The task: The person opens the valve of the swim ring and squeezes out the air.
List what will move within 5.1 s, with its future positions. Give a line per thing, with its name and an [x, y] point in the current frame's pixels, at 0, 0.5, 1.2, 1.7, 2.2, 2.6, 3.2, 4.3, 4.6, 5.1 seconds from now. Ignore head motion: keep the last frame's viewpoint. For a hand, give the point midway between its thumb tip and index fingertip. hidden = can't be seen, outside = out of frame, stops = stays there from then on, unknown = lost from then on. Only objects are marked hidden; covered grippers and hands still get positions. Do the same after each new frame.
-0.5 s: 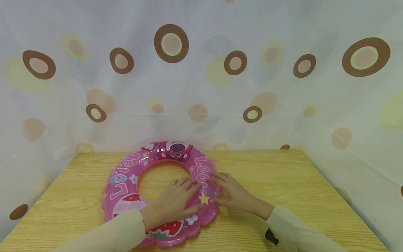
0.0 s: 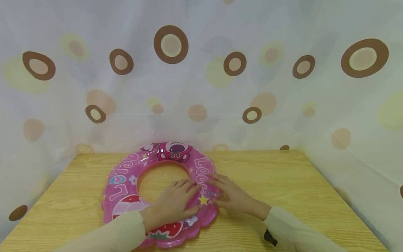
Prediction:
left hand: [206, 193] [206, 194] [206, 194] [205, 193] [201, 205] unknown
right hand: [211, 189] [211, 190] [210, 191] [210, 191] [209, 192] [210, 191] [210, 178] [200, 169] [199, 170] unknown

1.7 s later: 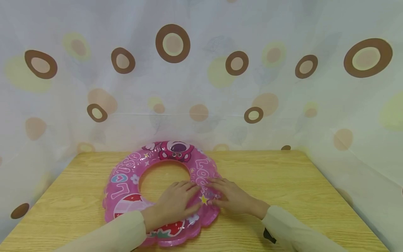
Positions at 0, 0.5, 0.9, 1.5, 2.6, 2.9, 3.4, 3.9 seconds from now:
left hand: [206, 192] [203, 204] unknown
right hand: [211, 191] [211, 191] [212, 191] [211, 178] [201, 168] [201, 169] unknown

